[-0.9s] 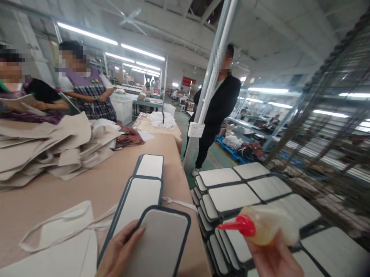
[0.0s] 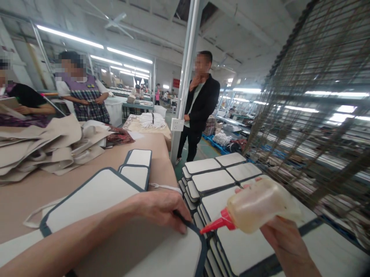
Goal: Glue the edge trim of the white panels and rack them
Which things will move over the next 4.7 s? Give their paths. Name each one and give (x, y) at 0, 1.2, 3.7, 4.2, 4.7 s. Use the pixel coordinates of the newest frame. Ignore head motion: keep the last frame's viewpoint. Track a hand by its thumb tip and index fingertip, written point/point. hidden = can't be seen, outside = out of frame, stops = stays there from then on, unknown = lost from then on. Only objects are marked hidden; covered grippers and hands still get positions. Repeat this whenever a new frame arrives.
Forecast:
white panel with dark edge trim: (119, 235) (102, 263) (98, 256) (109, 250) (124, 237)
glue bottle with red nozzle: (257, 206) (242, 206) hidden hidden hidden
left hand: (190, 239)/(179, 236) (171, 218)/(157, 221) (159, 199)/(155, 210) (156, 187)/(157, 194) (154, 182)/(155, 188)
right hand: (267, 211)/(259, 182) (247, 209)/(246, 187) unknown

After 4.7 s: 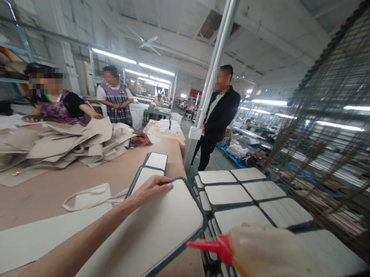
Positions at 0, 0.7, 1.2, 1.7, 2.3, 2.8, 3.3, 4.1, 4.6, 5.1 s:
white panel with dark edge trim: (145, 235) (120, 251) (124, 244) (134, 238) (144, 233) (151, 231) (160, 226) (160, 230) (155, 237) (153, 240)
glue bottle with red nozzle: hidden (255, 218) (262, 232) (266, 231) (260, 228) (254, 221) (247, 220) (237, 218) (236, 221) (238, 229)
left hand: (175, 186)/(173, 192) (179, 203)/(169, 211) (177, 195)/(176, 205) (174, 189)/(174, 196) (173, 183)/(173, 188) (173, 181)/(170, 185) (171, 178)/(166, 183) (166, 187)/(161, 192) (165, 187)/(160, 191) (168, 183)/(164, 186)

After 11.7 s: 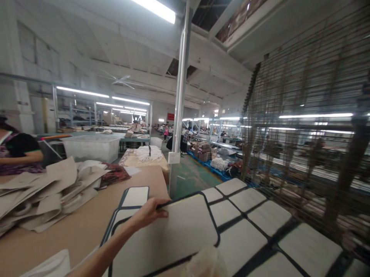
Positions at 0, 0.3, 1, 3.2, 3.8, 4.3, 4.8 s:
white panel with dark edge trim: (165, 237) (140, 265) outside outside outside outside outside
glue bottle with red nozzle: hidden (255, 249) (245, 227) (261, 259) (250, 254) hidden hidden
left hand: (166, 219)/(174, 213) (151, 235)/(162, 220) (138, 265)/(158, 249) (126, 248)/(145, 235) (130, 247)/(148, 229) (132, 251)/(144, 233) (132, 249)/(141, 232)

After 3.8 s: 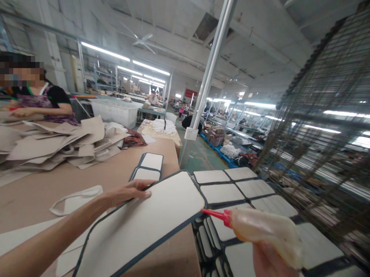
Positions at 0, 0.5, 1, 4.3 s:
white panel with dark edge trim: (145, 223) (149, 226) (150, 224) (167, 204)
glue bottle with red nozzle: (261, 231) hidden hidden (228, 205)
left hand: (153, 196)/(166, 187) (153, 199)/(162, 189) (153, 197)/(159, 188) (169, 179)/(167, 173)

